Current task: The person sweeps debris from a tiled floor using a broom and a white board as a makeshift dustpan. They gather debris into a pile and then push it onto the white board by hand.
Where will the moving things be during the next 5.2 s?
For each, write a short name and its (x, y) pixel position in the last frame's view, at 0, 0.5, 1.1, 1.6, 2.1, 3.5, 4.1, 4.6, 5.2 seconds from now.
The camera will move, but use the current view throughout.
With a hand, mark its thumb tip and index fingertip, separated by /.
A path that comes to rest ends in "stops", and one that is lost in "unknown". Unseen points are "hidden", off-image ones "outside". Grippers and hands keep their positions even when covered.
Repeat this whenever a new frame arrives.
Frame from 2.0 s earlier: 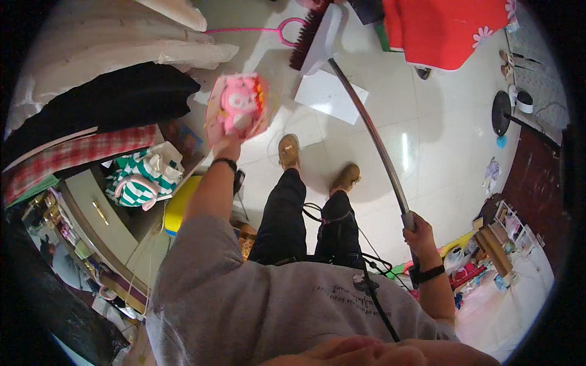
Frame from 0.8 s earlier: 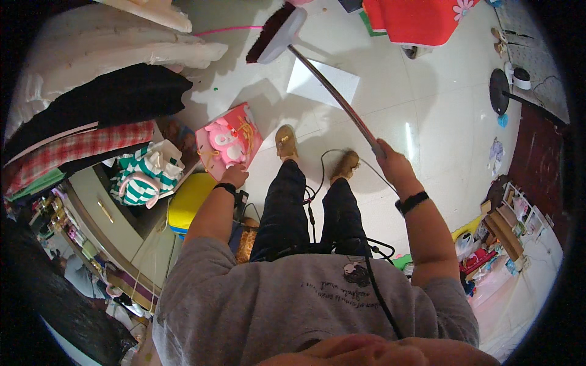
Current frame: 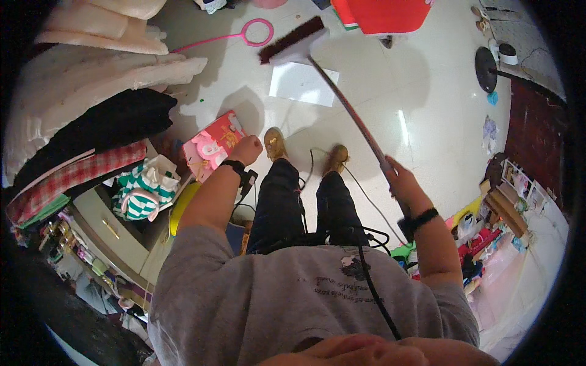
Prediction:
broom with grey head and metal handle: (337, 93) (387, 130) (395, 138) (389, 149) (390, 143) (417, 130) (411, 142) (408, 142) (368, 109)
small gold trinket: hidden (301, 16) (301, 16) (308, 37) (315, 59) (411, 81) (288, 165) (261, 179) (274, 192)
left hand: (260, 145)/(258, 145) (279, 112)/(275, 111) (299, 33)/(296, 31) (295, 24)/(293, 21) (311, 62)/(311, 62) (408, 78)/(410, 60) (280, 163)/(284, 147) (253, 179)/(262, 162) (267, 192)/(273, 186)
right hand: (386, 168)/(388, 160) (425, 230)/(426, 217) (409, 238)/(412, 232) (386, 246)/(387, 243) (391, 240)/(392, 237) (435, 207)/(436, 205) (420, 214)/(423, 212) (418, 216)/(423, 202) (411, 179)/(411, 160)

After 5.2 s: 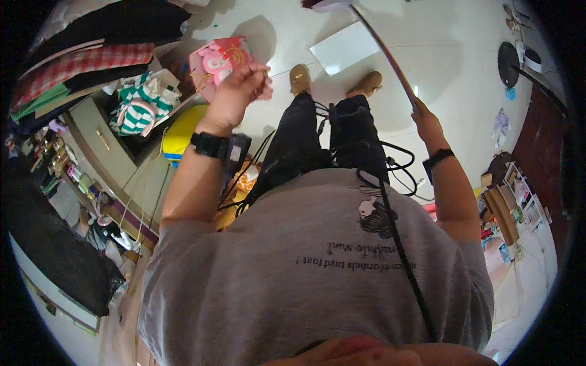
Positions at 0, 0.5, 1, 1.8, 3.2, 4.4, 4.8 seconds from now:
broom with grey head and metal handle: (377, 39) (423, 82) (419, 67) (423, 76) (460, 96) (380, 70) outside
white rectangular board: (344, 48) (344, 48) (344, 48) (344, 48) (369, 56) (332, 106) (283, 97)
left hand: (259, 73)/(267, 70) (301, 92)/(305, 95) (312, 83)/(305, 94) (331, 63)/(324, 61) (346, 60)/(338, 53) (313, 120)/(313, 105) (276, 122)/(274, 109)
right hand: (416, 117)/(417, 98) (450, 163)/(453, 147) (447, 154)/(451, 139) (451, 165)/(454, 152) (473, 205)/(482, 193) (442, 175)/(445, 161) (386, 61)/(386, 46)

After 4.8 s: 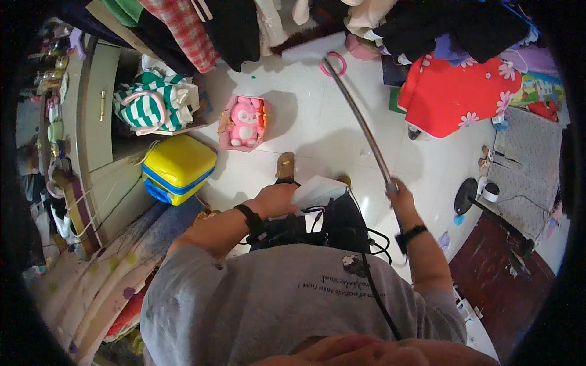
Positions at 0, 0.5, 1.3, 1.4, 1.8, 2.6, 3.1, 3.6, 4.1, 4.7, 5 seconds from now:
broom with grey head and metal handle: (348, 96) (334, 71) (340, 82) (349, 95) (377, 182) (376, 180) (381, 194) (372, 199) (375, 196) (379, 188) (381, 182)
white rectangular board: (318, 192) (318, 191) (313, 189) (315, 187) (323, 186) (325, 189) (327, 164) (327, 152) (321, 169) (316, 186) (341, 187)
pink wand with ring handle: (331, 63) (331, 63) (331, 63) (331, 63) (331, 63) (331, 63) (331, 63) (335, 98) (331, 120) (321, 132) (345, 131)
left hand: (295, 207)/(294, 194) (299, 209)/(294, 196) (296, 206)/(290, 192) (295, 204)/(289, 191) (293, 193)/(291, 179) (307, 196)/(309, 183) (330, 155)/(324, 146) (329, 133)/(326, 124) (318, 155)/(314, 148) (302, 183)/(295, 178) (316, 191)/(313, 184)
right hand: (389, 192)/(393, 181) (357, 118)/(355, 118) (374, 138)/(376, 122) (382, 158)/(384, 143) (404, 256)/(410, 241) (396, 254)/(399, 238) (376, 278)/(384, 272) (362, 282)/(367, 278) (364, 283)/(368, 278) (369, 280)/(372, 274) (383, 277)/(385, 270)

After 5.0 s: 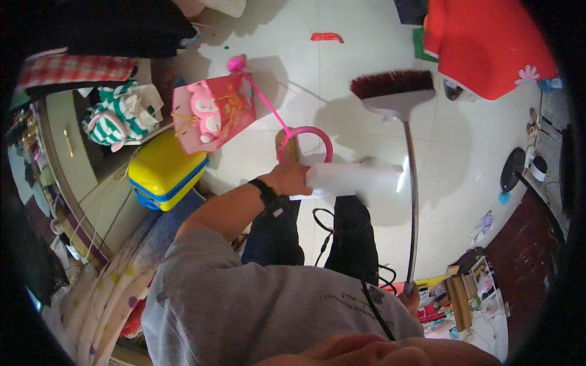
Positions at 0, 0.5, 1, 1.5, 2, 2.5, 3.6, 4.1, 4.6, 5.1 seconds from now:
broom with grey head and metal handle: (412, 160) (300, 68) (314, 73) (362, 98) (413, 160) (431, 165) (451, 246) (463, 291) (492, 257) (485, 282)
white rectangular board: (348, 179) (343, 244) (293, 229) (275, 219) (266, 213) (290, 221) (362, 224) (404, 227) (468, 190) (500, 192)
pink wand with ring handle: (281, 123) (265, 222) (250, 228) (225, 206) (240, 203) (257, 200) hidden hidden hidden (498, 156)
small red wrapper: (327, 38) (327, 38) (327, 38) (327, 38) (327, 38) (327, 38) (327, 38) (327, 38) (327, 38) (493, 272)
left hand: (307, 190)/(306, 177) (269, 263)/(271, 247) (243, 255)/(246, 232) (221, 243)/(226, 223) (208, 240)/(215, 214) (220, 241)/(228, 216) (288, 245)/(292, 216) (345, 275)/(341, 241) (444, 212)/(443, 183) (504, 192)/(500, 173)
right hand: (401, 292)/(406, 283) (382, 178)/(385, 154) (409, 162)/(399, 139) (427, 230)/(430, 203) (419, 252)/(423, 231) (419, 262)/(427, 244) (443, 293)/(444, 282) (455, 316)/(454, 312) (475, 295)/(475, 286) (474, 301)/(470, 301)

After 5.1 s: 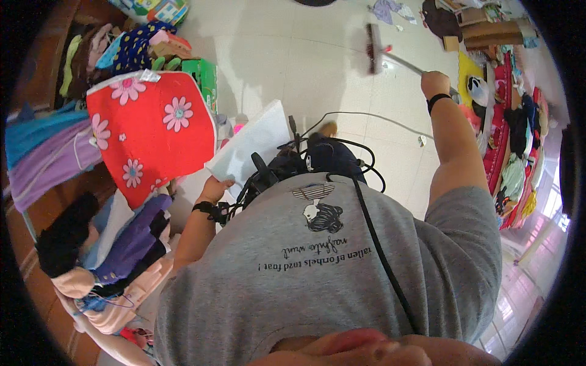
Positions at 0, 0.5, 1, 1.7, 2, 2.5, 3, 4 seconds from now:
broom with grey head and metal handle: (401, 62) (423, 87) (409, 61) outside outside outside (226, 3) (253, 101)
white rectangular board: (250, 145) (275, 67) outside outside outside outside (153, 22) (183, 148)
pink wand with ring handle: (237, 130) (278, 76) (324, 25) outside outside outside (199, 1) (230, 105)
black pedestal fan: (316, 3) (316, 3) (316, 3) (316, 3) (316, 3) (316, 3) outside outside
small red wrapper: (387, 48) (442, 45) (442, 45) (442, 45) (442, 45) hidden hidden hidden
left hand: (232, 181)/(229, 173) (248, 95)/(243, 92) (276, 10)/(265, 20) outside outside outside (182, 32)/(203, 27) (233, 161)/(256, 156)
right hand: (428, 79)/(430, 82) (462, 113)/(459, 113) (470, 119)/(466, 111) outside outside outside outside outside

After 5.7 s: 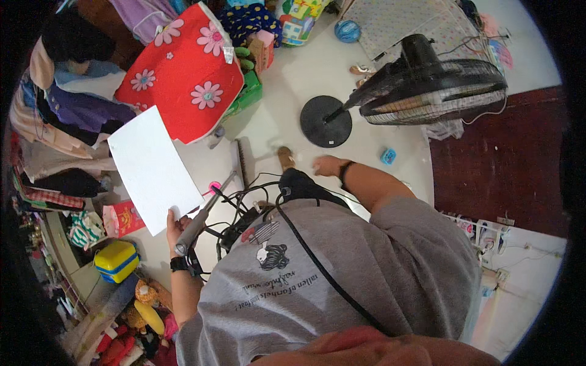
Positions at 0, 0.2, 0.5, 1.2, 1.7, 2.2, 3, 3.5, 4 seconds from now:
broom with grey head and metal handle: (216, 194) (214, 203) (227, 192) (230, 185) (228, 182) (226, 207) (259, 185) (292, 147) (292, 188)
white rectangular board: (155, 169) (154, 169) (156, 174) (158, 190) (159, 189) (168, 179) (169, 221) (221, 309) (258, 334)
pink wand with ring handle: (208, 191) (211, 193) (219, 189) (221, 192) (217, 194) (222, 202) (233, 216) (231, 281) (294, 321)
black pedestal fan: (398, 82) (398, 82) (398, 82) (381, 84) (368, 78) stops
left hand: (167, 211)/(183, 222) (168, 209)/(187, 217) (172, 215)/(194, 214) (184, 228)/(202, 232) (182, 230)/(202, 233) (194, 216)/(212, 213) (198, 239)/(214, 239) (247, 321)/(259, 318) (279, 341)/(288, 334)
right hand: (315, 175)/(315, 168) (369, 174)/(365, 167) (367, 135)/(375, 128) (349, 95)/(352, 96) (343, 91)/(343, 92) (295, 144)/(293, 144) (258, 181)/(263, 185) (321, 158)/(318, 154) (327, 194)/(317, 188)

